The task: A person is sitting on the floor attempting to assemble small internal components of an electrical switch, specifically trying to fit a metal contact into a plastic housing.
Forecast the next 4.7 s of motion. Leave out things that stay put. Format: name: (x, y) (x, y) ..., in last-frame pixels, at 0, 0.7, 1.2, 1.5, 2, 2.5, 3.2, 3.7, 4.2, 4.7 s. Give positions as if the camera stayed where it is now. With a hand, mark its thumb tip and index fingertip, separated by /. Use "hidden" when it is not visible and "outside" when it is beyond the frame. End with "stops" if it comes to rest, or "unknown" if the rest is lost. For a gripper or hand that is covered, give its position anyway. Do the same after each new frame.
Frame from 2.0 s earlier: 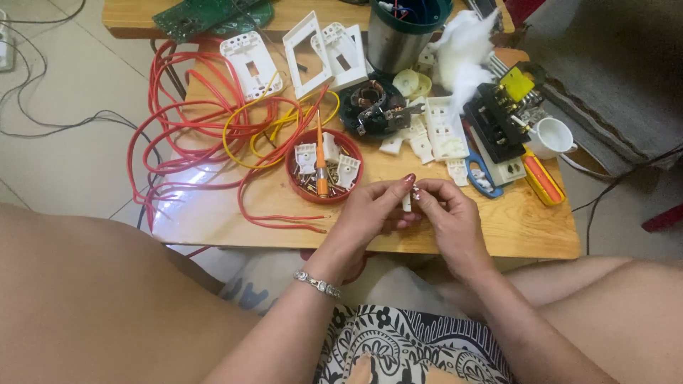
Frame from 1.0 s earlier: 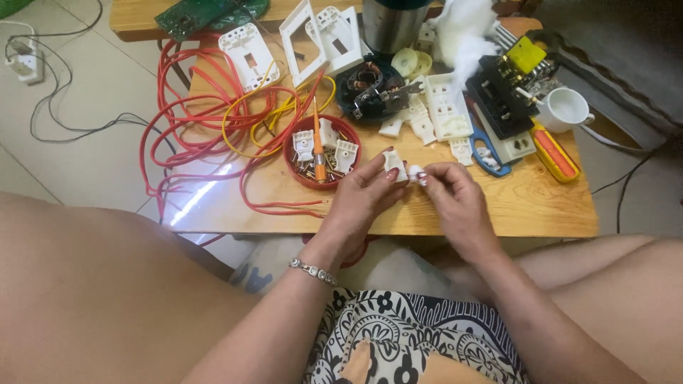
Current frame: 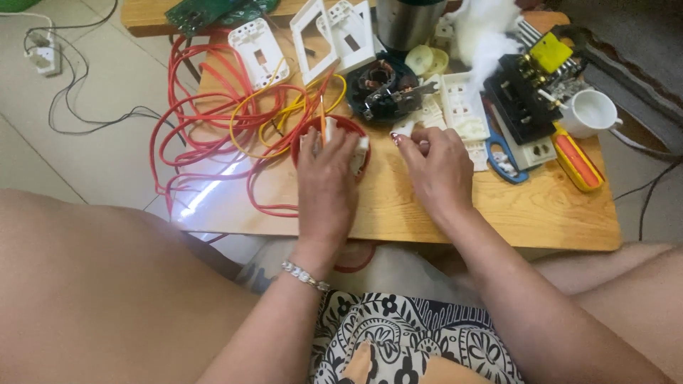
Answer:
white plastic plug housing half: (402, 128) hidden hidden hidden (407, 133) (394, 164) (398, 160) (407, 173) (415, 183) (413, 181)
left hand: (350, 160)/(359, 132) (362, 159)/(369, 128) (407, 198)/(421, 170) (395, 201)/(400, 161) (393, 201)/(400, 165) (410, 170)/(392, 162) (407, 160)/(399, 158) (406, 169)/(407, 169) (418, 183)/(416, 175) (412, 177)/(409, 168)
right hand: (399, 141)/(414, 142) (394, 137)/(408, 142) (394, 137)/(411, 146) (394, 134)/(413, 144) (405, 143)/(415, 149) (414, 188)/(418, 178) (426, 182)/(412, 167) (419, 188)/(414, 175) (421, 181)/(418, 174) (421, 182)/(415, 174)

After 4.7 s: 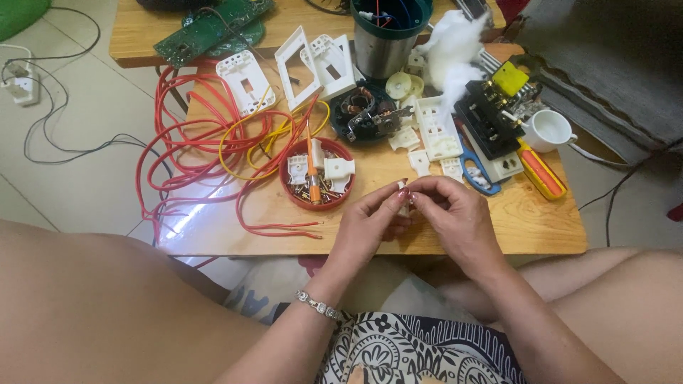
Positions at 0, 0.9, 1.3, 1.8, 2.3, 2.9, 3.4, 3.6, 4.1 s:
left hand: (403, 194)/(399, 185) (403, 196)/(393, 177) (409, 209)/(400, 186) (405, 198)/(399, 187) (404, 196)/(399, 183) (399, 191)/(397, 180) stops
right hand: (412, 199)/(406, 192) (414, 201)/(412, 199) (411, 205)/(409, 206) (413, 210)/(406, 206) (405, 217)/(398, 213) (403, 213)/(395, 206) (405, 212)/(398, 203) (405, 212)/(402, 198) (408, 213)/(401, 207)

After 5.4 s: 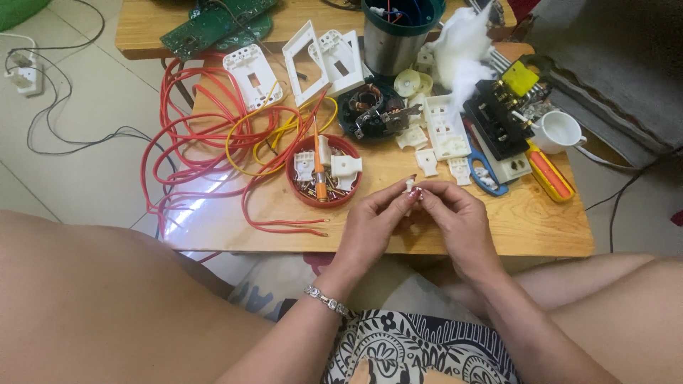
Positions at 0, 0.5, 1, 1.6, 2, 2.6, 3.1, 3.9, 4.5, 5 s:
left hand: (417, 196)/(410, 181) (419, 202)/(413, 182) (418, 201)/(413, 180) (416, 206)/(389, 166) (420, 210)/(400, 172) (419, 208)/(398, 173) (421, 221)/(409, 174) (415, 209)/(405, 179) (416, 209)/(402, 172) (412, 200)/(403, 173)
right hand: (418, 194)/(412, 188) (419, 193)/(412, 187) (422, 193)/(414, 188) (419, 194)/(412, 192) (421, 193)/(413, 193) (421, 195)/(414, 191) (424, 191)/(420, 190) (420, 191)/(416, 189) (421, 196)/(417, 201) (419, 198)/(412, 200)

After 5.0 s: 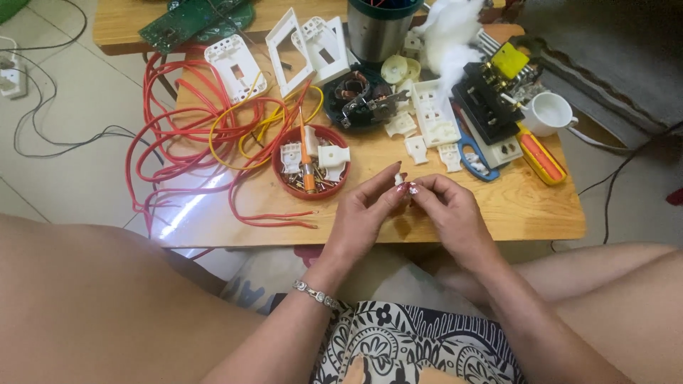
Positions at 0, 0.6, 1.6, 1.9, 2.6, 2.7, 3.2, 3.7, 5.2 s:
left hand: (405, 191)/(396, 165) (405, 191)/(400, 171) (410, 192)/(399, 164) (405, 188)/(404, 172) (412, 195)/(406, 175) (411, 193)/(407, 175) (411, 193)/(402, 172) stops
right hand: (412, 189)/(405, 192) (413, 192)/(406, 189) (411, 197)/(406, 194) (406, 197)/(401, 192) (413, 185)/(407, 180) (412, 184)/(410, 176) (412, 192)/(405, 182) (414, 198)/(406, 184) (411, 190)/(407, 189)

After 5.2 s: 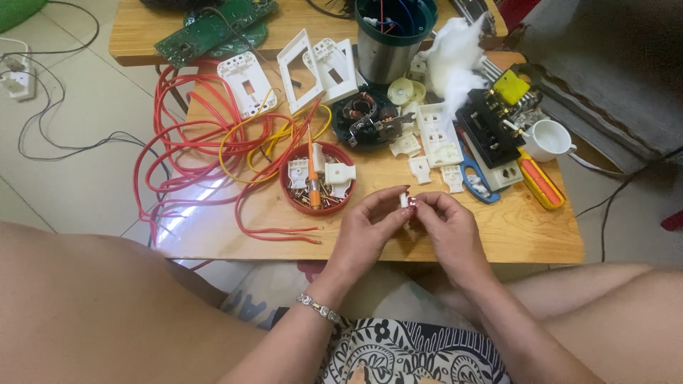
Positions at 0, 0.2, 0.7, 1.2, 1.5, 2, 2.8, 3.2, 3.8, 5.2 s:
white plastic plug housing half: (404, 201) (402, 202) (402, 202) (401, 201) (407, 212) (408, 214) (412, 213) (409, 208) (406, 203) (401, 203)
left hand: (410, 215)/(402, 185) (412, 216)/(404, 188) (409, 214)/(400, 184) (404, 210)/(399, 180) (408, 208)/(402, 184) (408, 202)/(407, 187) (412, 209)/(409, 194) (412, 213)/(404, 187) (416, 217)/(403, 175) (411, 217)/(396, 175)

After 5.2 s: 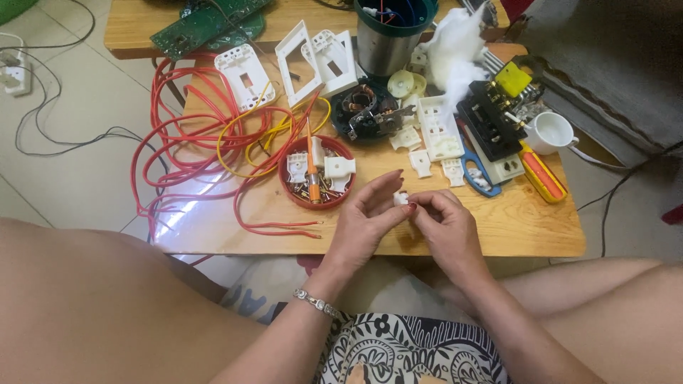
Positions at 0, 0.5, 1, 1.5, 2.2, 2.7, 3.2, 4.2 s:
left hand: (410, 212)/(395, 170) (411, 208)/(400, 175) (409, 205)/(398, 177) (416, 211)/(408, 189) (409, 206)/(405, 185) (410, 204)/(403, 184) (406, 193)/(403, 182) (406, 196)/(408, 184)

